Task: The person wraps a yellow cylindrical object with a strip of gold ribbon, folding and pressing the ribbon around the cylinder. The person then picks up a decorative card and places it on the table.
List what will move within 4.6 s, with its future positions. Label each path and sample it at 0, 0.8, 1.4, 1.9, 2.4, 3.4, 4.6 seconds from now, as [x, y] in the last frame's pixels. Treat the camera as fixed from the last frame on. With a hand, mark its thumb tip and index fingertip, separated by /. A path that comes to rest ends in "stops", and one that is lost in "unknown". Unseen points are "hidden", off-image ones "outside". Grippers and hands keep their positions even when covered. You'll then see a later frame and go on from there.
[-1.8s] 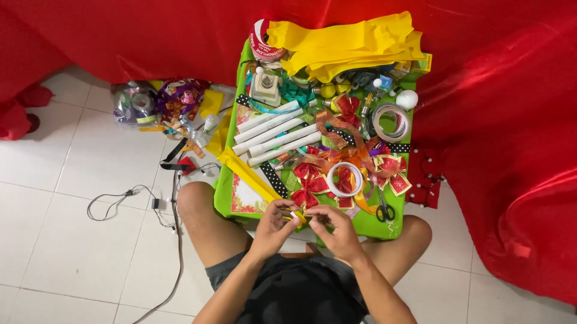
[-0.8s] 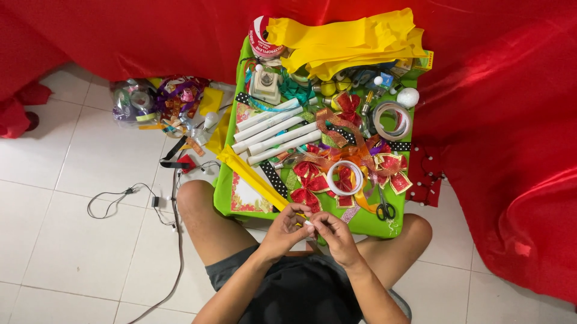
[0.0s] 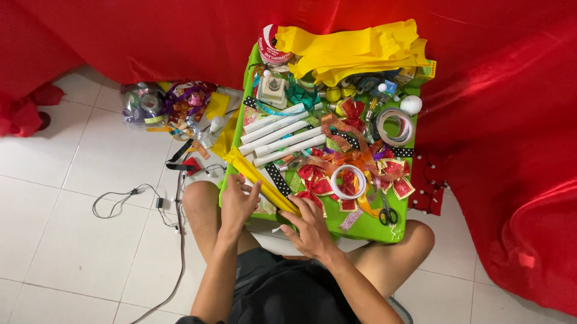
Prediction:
tube wrapped in yellow fabric: [263, 184] [259, 183] [263, 188] [285, 204] [292, 221] [291, 215] [284, 194]
small piece of white double-sided tape: [276, 230] [268, 226] [292, 242] [318, 234] [317, 225] [304, 261] [314, 259]
left hand: [260, 183]/[245, 183] [254, 184]/[240, 179] [262, 185]/[255, 174] [278, 196]/[274, 190] [291, 205]/[284, 201] [296, 198]/[288, 197] [287, 196]/[286, 184]
right hand: [283, 225]/[282, 215] [274, 222]/[273, 210] [298, 237]/[292, 207] [324, 229]/[311, 211] [325, 225]/[323, 216] [305, 254]/[297, 237] [316, 253]/[304, 238]

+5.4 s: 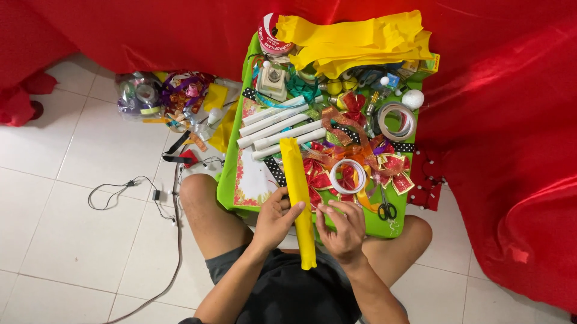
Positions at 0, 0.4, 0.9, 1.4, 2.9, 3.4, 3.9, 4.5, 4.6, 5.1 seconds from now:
right hand: [318, 208]/[325, 207] [314, 212]/[313, 218] [313, 216]/[311, 219] [312, 217]/[308, 218] [316, 215]/[319, 204] [315, 216]/[316, 206] [310, 213]/[315, 209] [321, 205]/[322, 204] [321, 205]/[321, 204] [312, 209]/[315, 212]

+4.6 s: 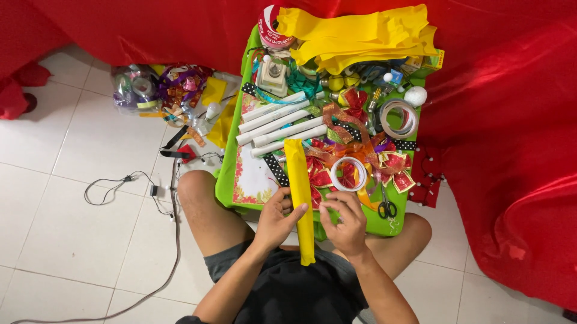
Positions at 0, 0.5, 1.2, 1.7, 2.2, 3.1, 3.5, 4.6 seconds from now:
left hand: [308, 206]/[301, 192] [308, 206]/[302, 191] [308, 205]/[302, 190] [307, 204]/[301, 189] [309, 206]/[305, 194] [316, 214]/[312, 202] [313, 218]/[310, 205] [315, 213]/[312, 203]
right hand: [321, 205]/[321, 204] [313, 209]/[315, 211] [312, 208]/[315, 212] [311, 214]/[313, 212] [314, 208]/[307, 213] [317, 205]/[313, 217] [312, 207]/[314, 220] [319, 211]/[317, 220]

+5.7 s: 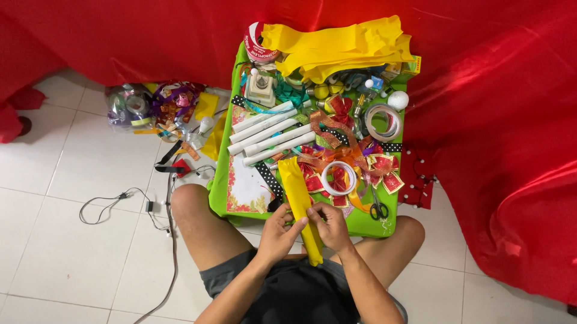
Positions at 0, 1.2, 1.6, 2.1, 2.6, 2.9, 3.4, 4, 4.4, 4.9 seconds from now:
tube wrapped in yellow fabric: [301, 209] [294, 222] [288, 218] [286, 215] [286, 215] [287, 215] [289, 215] [290, 218] [291, 219] [270, 210]
left hand: [308, 219]/[304, 206] [301, 223]/[300, 216] [299, 215]/[302, 219] [302, 218]/[303, 224] [300, 216]/[300, 227] [301, 217]/[302, 226] [303, 221]/[301, 217] [303, 221]/[302, 218] [306, 220]/[304, 221] [282, 209]/[283, 205]
right hand: [309, 208]/[307, 218] [313, 225]/[312, 230] [309, 222]/[314, 220] [306, 222]/[307, 214] [305, 221]/[306, 214] [304, 220]/[304, 214] [305, 221]/[305, 216] [307, 221]/[304, 218] [314, 217]/[310, 216] [390, 218]/[386, 217]

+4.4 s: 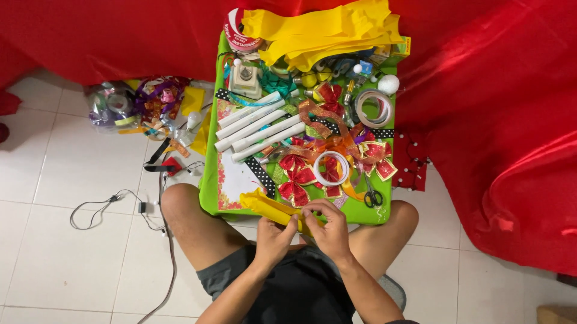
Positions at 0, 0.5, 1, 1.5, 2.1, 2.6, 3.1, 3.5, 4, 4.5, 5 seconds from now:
tube wrapped in yellow fabric: [282, 214] [261, 206] [265, 206] [264, 203] [261, 200] [264, 200] [269, 197] [273, 201] [274, 203] [275, 208] [275, 213]
left hand: [297, 214]/[296, 215] [272, 204]/[273, 200] [275, 202]/[272, 198] [271, 199]/[268, 192] [263, 196]/[260, 188] [277, 200]/[275, 191] [285, 211]/[282, 201] [287, 212]/[282, 204] [293, 219]/[286, 205] [293, 224]/[290, 206] [292, 235]/[290, 214]
right hand: [305, 210]/[301, 210] [383, 205]/[379, 205] [382, 206]/[381, 202] [296, 234]/[292, 212] [317, 218]/[313, 207] [291, 229]/[288, 212] [291, 228]/[289, 212] [292, 231]/[289, 213] [294, 235]/[289, 216] [295, 237]/[288, 225] [298, 242]/[290, 231]

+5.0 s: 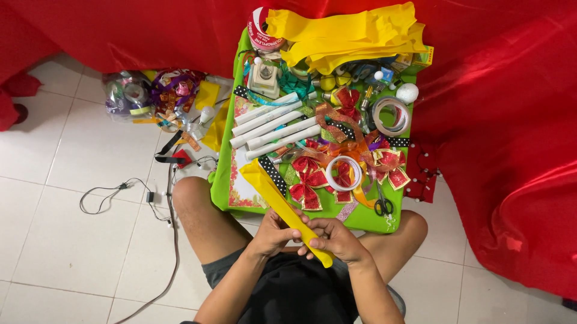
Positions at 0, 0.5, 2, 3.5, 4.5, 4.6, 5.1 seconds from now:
tube wrapped in yellow fabric: [287, 212] [285, 219] [273, 203] [271, 200] [273, 205] [276, 204] [270, 205]
left hand: [303, 235]/[301, 214] [301, 238]/[299, 217] [280, 209]/[267, 197] [281, 206]/[274, 196] [283, 210]/[275, 201] [286, 210]/[280, 201] [282, 212]/[275, 203]
right hand: [308, 243]/[300, 231] [309, 248]/[303, 234] [329, 213]/[327, 207] [331, 218]/[328, 214] [325, 223]/[332, 219] [328, 225]/[341, 219] [319, 226]/[316, 218]

